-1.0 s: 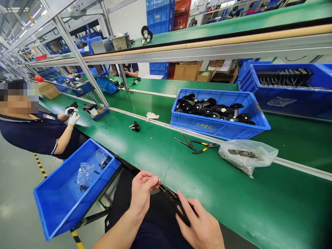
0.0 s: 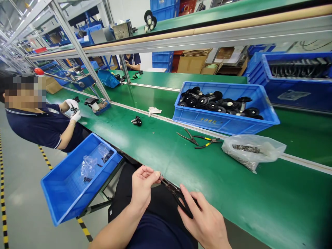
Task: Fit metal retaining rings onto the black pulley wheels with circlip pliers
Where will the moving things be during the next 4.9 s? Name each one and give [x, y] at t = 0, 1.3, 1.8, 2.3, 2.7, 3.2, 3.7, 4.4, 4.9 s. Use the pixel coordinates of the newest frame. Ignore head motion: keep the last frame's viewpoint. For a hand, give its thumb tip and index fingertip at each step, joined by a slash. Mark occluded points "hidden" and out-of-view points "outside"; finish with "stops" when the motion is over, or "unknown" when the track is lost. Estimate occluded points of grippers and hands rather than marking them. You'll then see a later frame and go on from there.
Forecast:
black circlip pliers: [177, 195] hidden hidden [181, 185] [171, 189] [172, 191] stops
black pulley wheel assembly: [136, 121] [137, 120] [140, 123] [152, 159] [153, 175] [153, 177] [155, 179] stops
small metal retaining ring: [161, 178] hidden hidden [170, 171] [155, 173] stops
left hand: [160, 171]/[153, 173] [138, 129]/[138, 123] [142, 128]/[139, 117] [151, 161]/[144, 143] [154, 175]/[141, 156] [152, 175]/[144, 158] [151, 175]/[149, 166] [153, 174]/[144, 158] [153, 173]/[143, 159]

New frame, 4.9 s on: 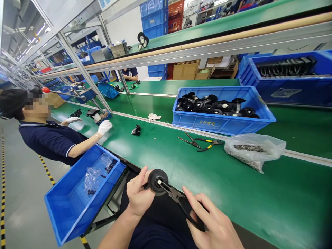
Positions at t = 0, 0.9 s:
right hand: [194, 211]/[182, 187] [181, 215]/[181, 193]

